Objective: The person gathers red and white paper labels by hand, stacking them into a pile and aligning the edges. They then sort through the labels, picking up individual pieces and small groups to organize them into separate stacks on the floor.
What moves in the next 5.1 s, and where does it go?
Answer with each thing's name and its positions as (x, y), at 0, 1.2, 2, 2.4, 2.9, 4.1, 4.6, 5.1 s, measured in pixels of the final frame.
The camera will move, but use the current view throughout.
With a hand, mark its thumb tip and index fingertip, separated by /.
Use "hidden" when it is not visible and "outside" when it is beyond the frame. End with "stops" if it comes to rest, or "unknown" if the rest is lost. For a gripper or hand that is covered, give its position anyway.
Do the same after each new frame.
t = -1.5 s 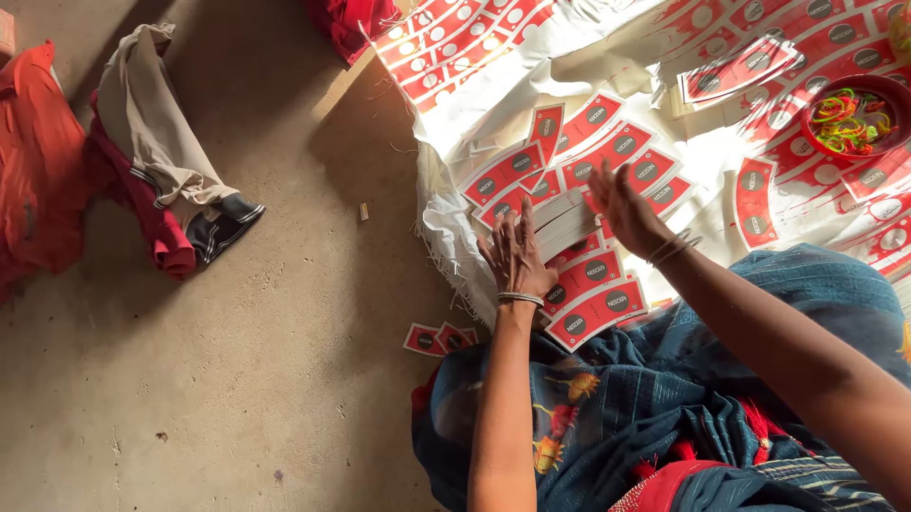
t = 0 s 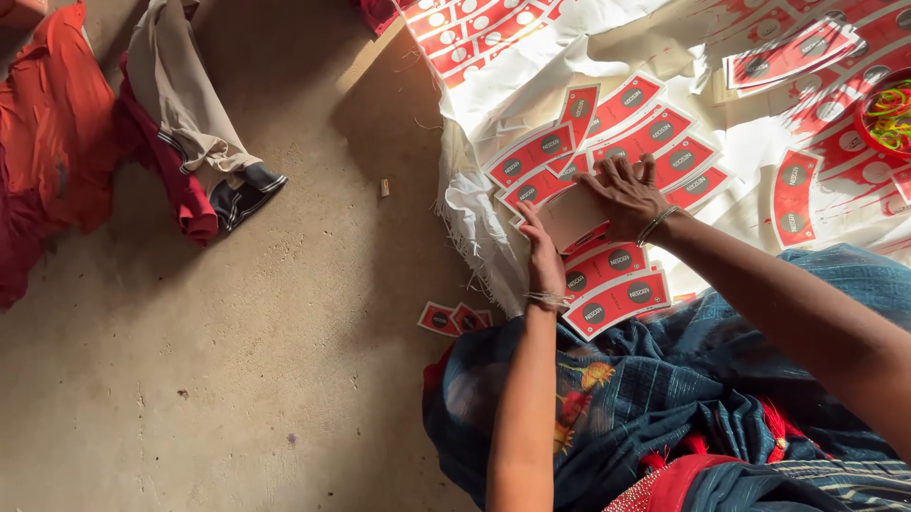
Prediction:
thick stack of red and white labels: (572, 216) (859, 252) outside outside outside hidden hidden hidden
loose bunch of red and white labels: (790, 54) (790, 54) (790, 54) (790, 54) (790, 54) (790, 54) (790, 54) (846, 33)
left hand: (525, 223)/(521, 199) (854, 287)/(887, 200) outside outside outside (756, 299)/(754, 277) (561, 228)/(514, 223) (599, 212)/(539, 200)
right hand: (602, 251)/(576, 180) (852, 294)/(906, 209) outside outside outside unknown

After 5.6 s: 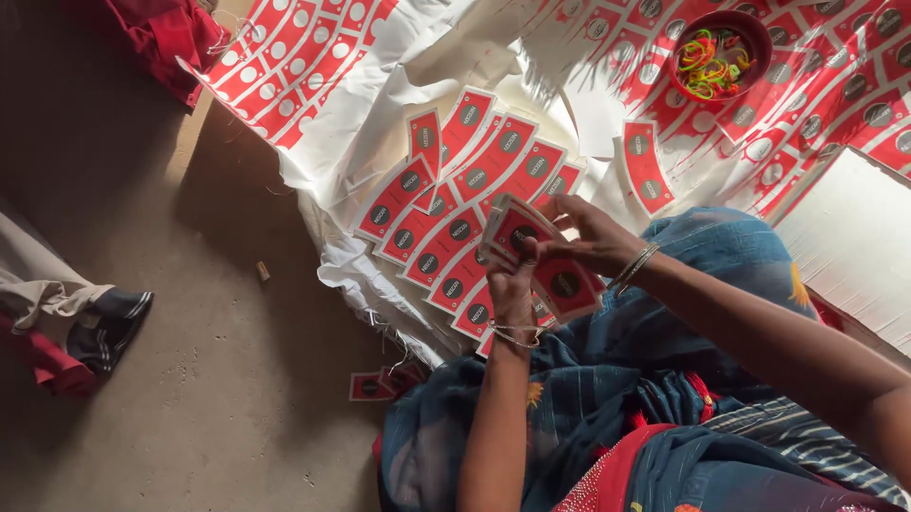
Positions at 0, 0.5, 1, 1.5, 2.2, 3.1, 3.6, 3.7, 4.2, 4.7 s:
loose bunch of red and white labels: (541, 259) (473, 330) (508, 311) (483, 307) (479, 296) (478, 272) (502, 287) (498, 282) (498, 302) (513, 280)
red and white label: (424, 141) (424, 141) (424, 141) (424, 141) (424, 141) (474, 231) (542, 189) (555, 208) (528, 273) hidden
left hand: (529, 248)/(519, 240) (450, 316)/(461, 291) (469, 289)/(493, 261) (457, 297)/(468, 270) (445, 289)/(456, 262) (464, 266)/(468, 249) (487, 292)/(464, 259) (485, 285)/(460, 258) (490, 297)/(468, 250) (469, 269)/(457, 244)
right hand: (548, 243)/(549, 214) (663, 168)/(670, 144) (549, 266)/(506, 272) (614, 122)/(648, 88) (484, 210)/(458, 202) (464, 216)/(413, 140) (524, 220)/(526, 166) (555, 221)/(557, 191) (526, 297)/(506, 291) (521, 272)/(538, 238)

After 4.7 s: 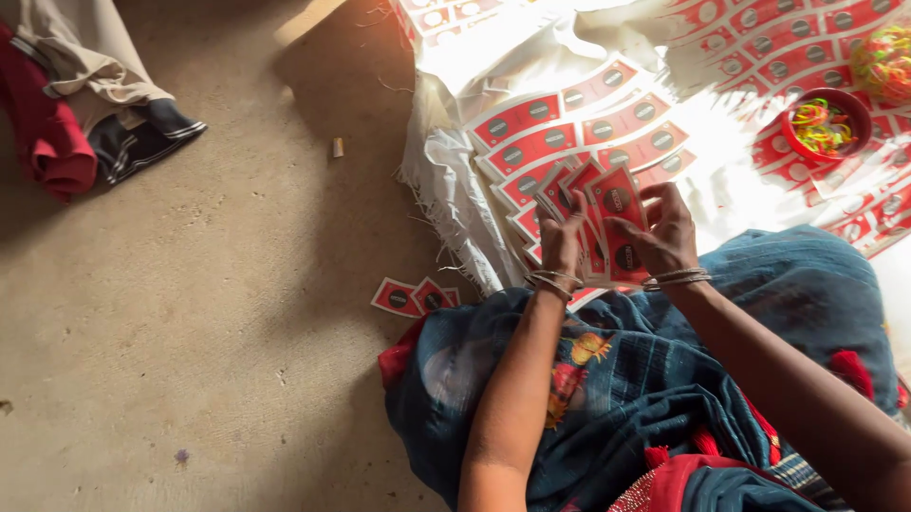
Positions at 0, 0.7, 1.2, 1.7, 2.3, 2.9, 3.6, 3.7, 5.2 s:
loose bunch of red and white labels: (605, 225) (555, 195) (561, 198) (577, 193) (579, 198) (578, 208) (591, 213) (611, 213) outside
left hand: (577, 195)/(556, 181) (481, 225)/(503, 184) (570, 222)/(542, 172) (546, 228)/(546, 171) (565, 227)/(530, 167) (559, 228)/(542, 160) (586, 243)/(533, 165) (601, 247)/(553, 171) (900, 350)/(906, 346)
right hand: (617, 219)/(644, 196) (585, 213)/(564, 170) (579, 209)/(566, 169) (643, 172)/(615, 161) (589, 219)/(576, 185) (591, 228)/(589, 194) (598, 231)/(601, 197) (611, 238)/(615, 201) outside

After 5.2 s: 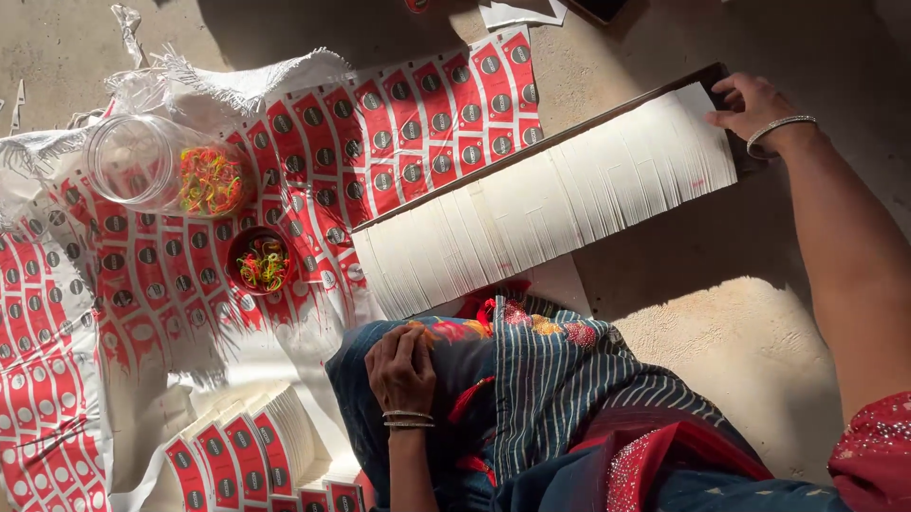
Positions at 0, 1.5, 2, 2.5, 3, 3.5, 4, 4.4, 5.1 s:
loose bunch of red and white labels: (705, 138) (730, 139) (715, 132) (715, 132) (715, 132) hidden hidden hidden hidden
left hand: (421, 336)/(419, 328) (427, 333)/(426, 326) (427, 332)/(426, 325) (427, 332)/(426, 326) (429, 335)/(427, 330) (452, 362)/(447, 338) outside outside outside
right hand: (712, 120)/(719, 102) (734, 97)/(719, 86) (759, 91)/(759, 78) (726, 157)/(738, 147) (700, 175)/(729, 143) (654, 197)/(702, 154) (396, 381)/(384, 365) outside/(379, 477) (368, 456)/(372, 463)

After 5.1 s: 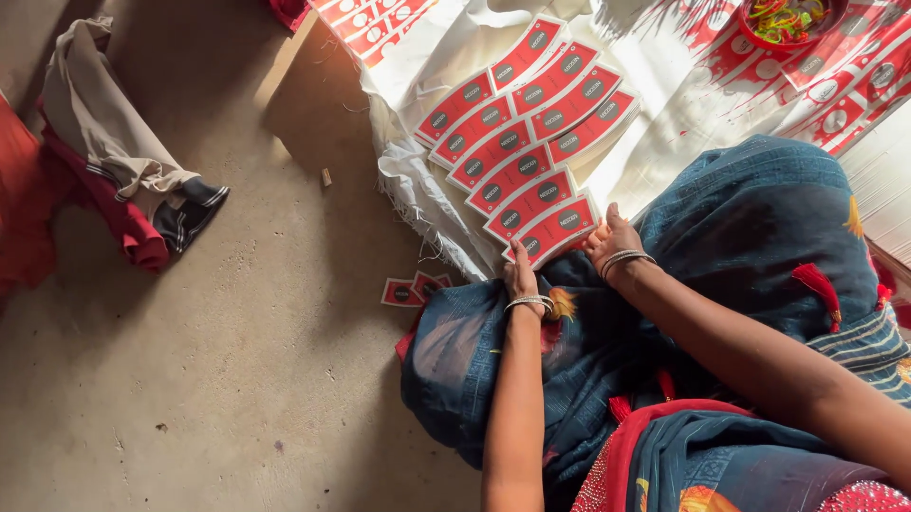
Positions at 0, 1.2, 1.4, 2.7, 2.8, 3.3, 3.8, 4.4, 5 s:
small stack of curved red labels: (589, 127) (597, 105) (598, 96) (600, 55) (595, 59) (769, 9) outside stops
small stack of curved red labels: (575, 102) (575, 102) (575, 102) (575, 102) (575, 102) (575, 102) (575, 102) (549, 123) (566, 87)
left hand: (512, 238)/(531, 247) (554, 89)/(532, 57) (601, 104)/(614, 50) (594, 104)/(555, 53) (591, 169)/(560, 95) (582, 153)/(556, 72) (565, 129)/(566, 78) (564, 66)/(558, 64) (570, 47)/(574, 38)
right hand: (612, 201)/(591, 208) (626, 78)/(634, 76) (616, 99)/(625, 85) (589, 104)/(594, 79) (591, 108)/(588, 93) (783, 62)/(800, 51) (635, 60)/(643, 48) (566, 113)/(581, 100) (586, 104)/(601, 92)

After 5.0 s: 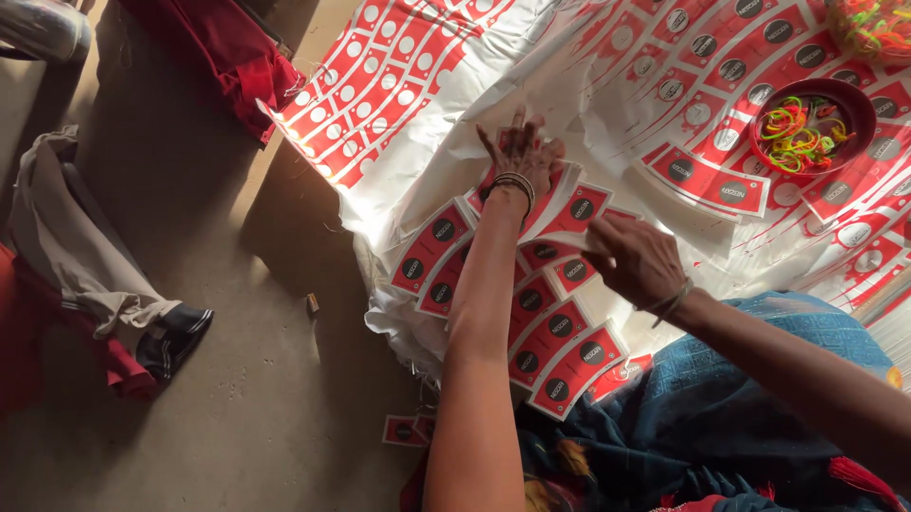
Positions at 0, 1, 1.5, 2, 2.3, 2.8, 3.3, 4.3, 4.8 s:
small stack of curved red labels: (558, 250) (700, 176) (694, 180) (697, 190) (697, 190) (697, 190) (697, 190) hidden hidden
small stack of curved red labels: (534, 203) (534, 203) (534, 203) (524, 222) (524, 222) (552, 260) (544, 267) (703, 190) (703, 190)
thin bunch of curved red labels: (517, 191) (517, 191) (517, 191) (517, 191) (517, 191) (517, 191) (517, 191) (517, 191) (469, 183)
left hand: (553, 164)/(557, 154) (544, 270)/(495, 209) (520, 226)/(483, 203) (501, 204)/(506, 212) (505, 230)/(496, 205) (536, 268)/(482, 218) (539, 272)/(483, 218) (509, 234)/(485, 198) (474, 239)/(460, 221)
right hand: (582, 262)/(598, 249) (716, 192)/(740, 168) (655, 182)/(664, 160) (538, 217)/(557, 175) (537, 221)/(544, 189) (571, 265)/(574, 244) (567, 279)/(571, 260) (541, 195)/(557, 184) (476, 161)/(466, 143)

